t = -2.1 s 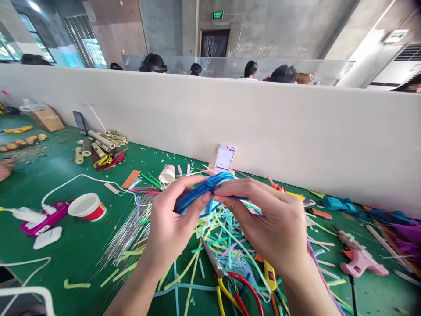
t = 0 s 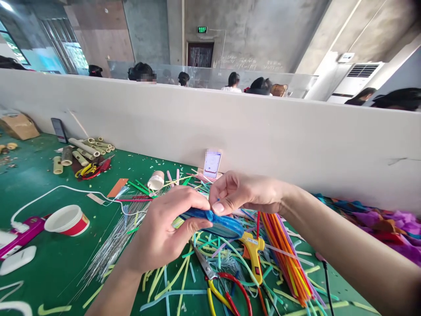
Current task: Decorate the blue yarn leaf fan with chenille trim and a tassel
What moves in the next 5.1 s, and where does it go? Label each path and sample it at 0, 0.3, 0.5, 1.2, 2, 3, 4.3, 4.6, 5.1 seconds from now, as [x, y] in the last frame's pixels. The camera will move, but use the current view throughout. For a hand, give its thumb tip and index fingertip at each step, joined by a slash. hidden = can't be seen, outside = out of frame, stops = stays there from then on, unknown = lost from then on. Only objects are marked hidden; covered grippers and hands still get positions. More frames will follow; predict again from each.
blue yarn leaf fan: [212, 223] [211, 228] [194, 212] [179, 203] [178, 200] [183, 198] [190, 200] stops
left hand: [209, 218]/[211, 217] [205, 215]/[203, 209] [184, 190]/[181, 184] [177, 194]/[176, 181] [174, 189]/[175, 183] [175, 183]/[176, 177] [186, 193]/[190, 179] stops
right hand: [211, 217]/[217, 214] [207, 218]/[212, 215] [194, 192]/[197, 195] [182, 194]/[183, 197] [187, 193]/[184, 195] [195, 183]/[190, 185] [195, 195]/[192, 198] [200, 194]/[196, 198] [210, 189]/[198, 190]

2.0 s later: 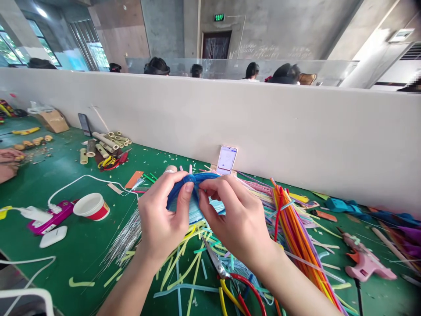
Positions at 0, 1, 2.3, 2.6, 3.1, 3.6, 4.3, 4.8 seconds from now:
blue yarn leaf fan: [195, 197] [200, 195] [209, 199] [212, 199] [212, 199] [213, 199] stops
left hand: [191, 185]/[191, 179] [192, 179]/[193, 173] [204, 191]/[209, 176] [205, 191]/[209, 175] [204, 192]/[208, 175] [205, 193]/[205, 180] [208, 194]/[208, 189] [207, 201]/[207, 195]
right hand: [205, 190]/[202, 193] [213, 181]/[208, 182] [214, 193]/[211, 197] [219, 193]/[215, 198] [230, 188]/[218, 188] [219, 198]/[216, 201] [221, 199]/[216, 193] [226, 208]/[214, 197]

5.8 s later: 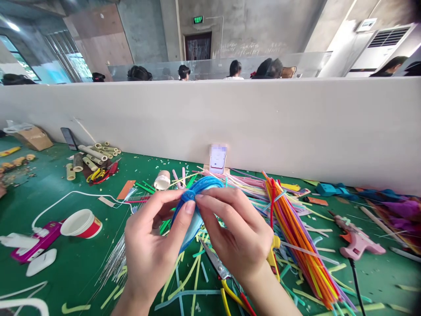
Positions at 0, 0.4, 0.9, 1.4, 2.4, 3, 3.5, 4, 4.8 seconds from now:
blue yarn leaf fan: [197, 206] [199, 205] [199, 206] [199, 206] [177, 238] [183, 244] [189, 218] [199, 211] [199, 204]
right hand: [205, 205]/[196, 203] [204, 208]/[203, 199] [210, 207]/[203, 201] [200, 196]/[211, 176] [194, 265]/[185, 266] [200, 272]/[177, 271] [200, 273]/[184, 271] [200, 263]/[201, 264] [202, 247]/[204, 247]

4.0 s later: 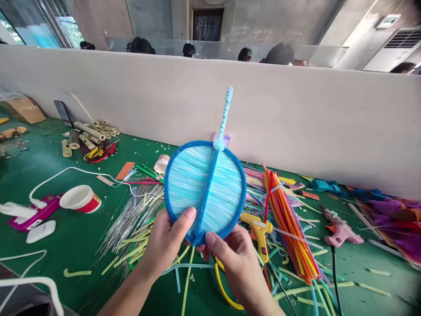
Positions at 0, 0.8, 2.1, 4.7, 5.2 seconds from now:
blue yarn leaf fan: [205, 190] [204, 185] [197, 178] [198, 212] [186, 215]
left hand: [193, 205]/[195, 224] [195, 206]/[194, 223] [193, 191]/[198, 188] [189, 214]/[187, 204] [171, 205]/[178, 202]
right hand: [205, 235]/[205, 238] [206, 223]/[207, 223] [208, 206]/[206, 216] unknown

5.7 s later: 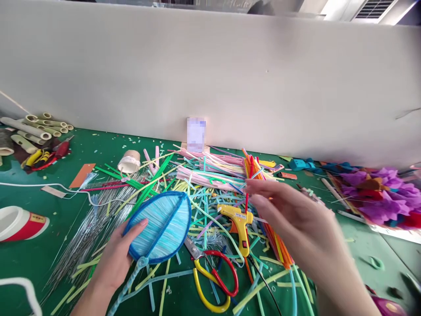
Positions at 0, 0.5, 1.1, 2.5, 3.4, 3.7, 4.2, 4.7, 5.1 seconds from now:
blue yarn leaf fan: [160, 227] [149, 233] [156, 239] [182, 231] [180, 232] [181, 232] [181, 232] [180, 232] [184, 231]
short blue chenille stem: hidden hidden hidden [206, 201] [203, 198] [204, 197] [210, 210] [197, 194] [199, 188]
left hand: [149, 220]/[146, 210] [140, 223]/[135, 211] [146, 222]/[142, 215] [195, 195]/[193, 195] [196, 194]/[196, 193] [197, 195]/[196, 193] [197, 195]/[198, 193] [195, 193]/[195, 193] [195, 192]/[196, 190]
right hand: [243, 196]/[237, 190] [225, 185]/[221, 188] [234, 181]/[230, 181] [208, 208]/[213, 208] [207, 210]/[211, 210] [209, 205]/[205, 200] [206, 205]/[201, 201] [203, 199]/[195, 196] [203, 194]/[195, 193]

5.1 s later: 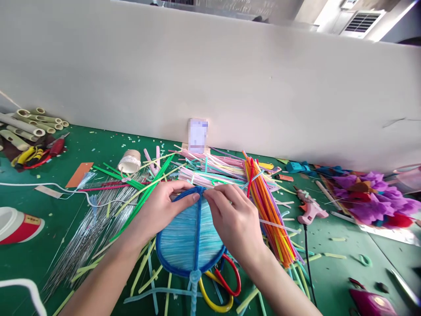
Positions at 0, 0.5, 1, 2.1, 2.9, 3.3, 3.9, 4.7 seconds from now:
blue yarn leaf fan: [193, 233] [196, 236] [195, 235] [190, 251] [196, 257] [204, 274] hidden [202, 237]
short blue chenille stem: [206, 190] [220, 200] [217, 200] [200, 186] [199, 185] hidden hidden hidden
left hand: [203, 195]/[202, 192] [204, 196]/[203, 191] [205, 198]/[205, 192] [200, 204]/[201, 201] [191, 196]/[194, 188] [194, 208]/[196, 213] unknown
right hand: [211, 196]/[203, 196] [218, 201]/[210, 196] [218, 201]/[208, 197] [204, 203]/[202, 204] [205, 201]/[206, 206] [207, 225]/[207, 226] unknown

